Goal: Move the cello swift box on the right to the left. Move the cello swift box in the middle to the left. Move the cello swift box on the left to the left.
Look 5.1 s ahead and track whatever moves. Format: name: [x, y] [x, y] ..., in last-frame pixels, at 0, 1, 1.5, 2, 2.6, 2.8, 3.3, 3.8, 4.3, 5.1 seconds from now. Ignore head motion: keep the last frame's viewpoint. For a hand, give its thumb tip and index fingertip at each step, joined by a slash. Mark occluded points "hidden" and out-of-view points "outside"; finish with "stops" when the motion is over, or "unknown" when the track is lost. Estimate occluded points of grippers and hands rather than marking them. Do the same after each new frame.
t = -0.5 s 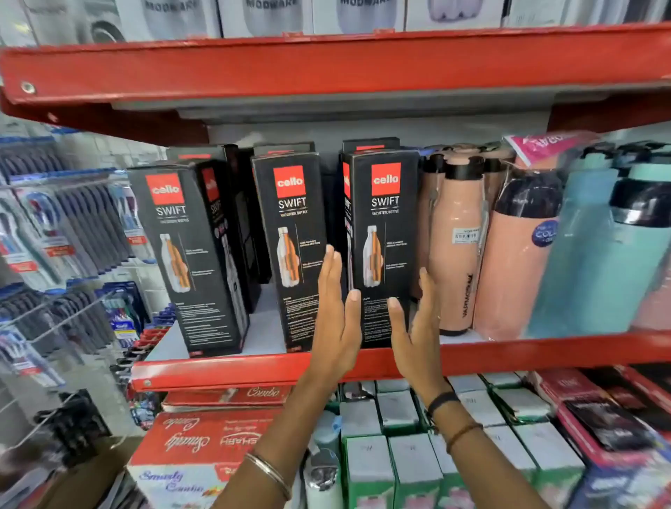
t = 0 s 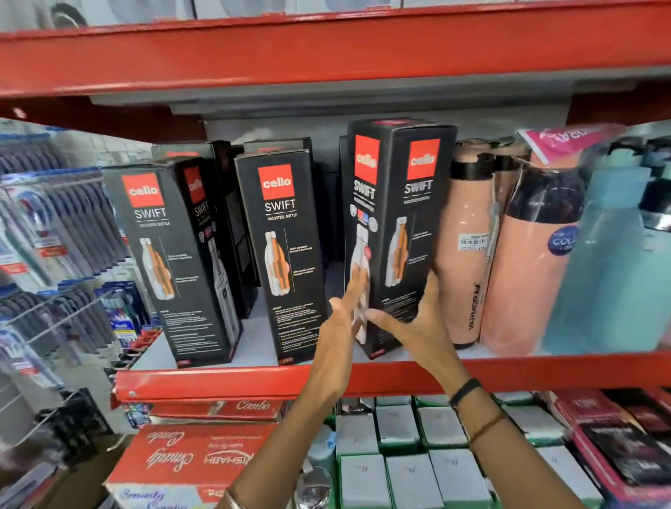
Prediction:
black Cello Swift bottle box: [396, 239] [378, 251] stops
black Cello Swift bottle box: [286, 257] [286, 257] [286, 257] [279, 245] [272, 255] [282, 254] [268, 257] stops
left hand: [353, 292]/[373, 268] [354, 300]/[342, 260] [248, 306]/[242, 275] [241, 283]/[250, 262] [249, 299]/[243, 258] [261, 302]/[249, 261] [134, 316]/[128, 282] [94, 301]/[155, 271] [148, 285]/[148, 262] [112, 290]/[137, 262]
right hand: [368, 311]/[411, 260] [387, 296]/[403, 261] [298, 321]/[327, 281] [259, 304]/[320, 262] [281, 302]/[305, 260] [287, 307]/[311, 267] [211, 319]/[224, 286] [150, 322]/[232, 276] [166, 307]/[216, 252] [215, 304]/[222, 290]

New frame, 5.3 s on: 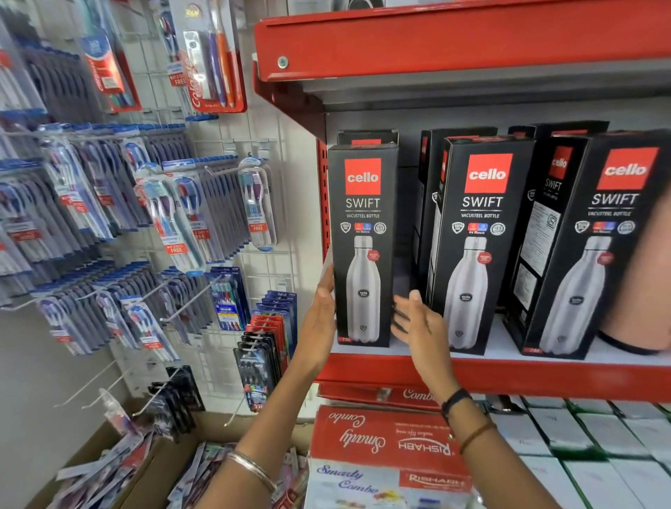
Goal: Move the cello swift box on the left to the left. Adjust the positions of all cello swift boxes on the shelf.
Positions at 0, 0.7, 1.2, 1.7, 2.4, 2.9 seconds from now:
black Cello Swift bottle box: [594, 245] [594, 245] [594, 245] [594, 245] [594, 245] [611, 251]
left hand: [334, 284]/[339, 256] [341, 308]/[338, 273] [431, 289]/[421, 271] [453, 320]/[457, 278] [581, 301]/[544, 272] [593, 299]/[547, 275]
right hand: [409, 297]/[391, 296] [425, 314]/[398, 311] [525, 300]/[499, 282] [541, 312]/[504, 299] outside/[641, 280] outside/[626, 289]

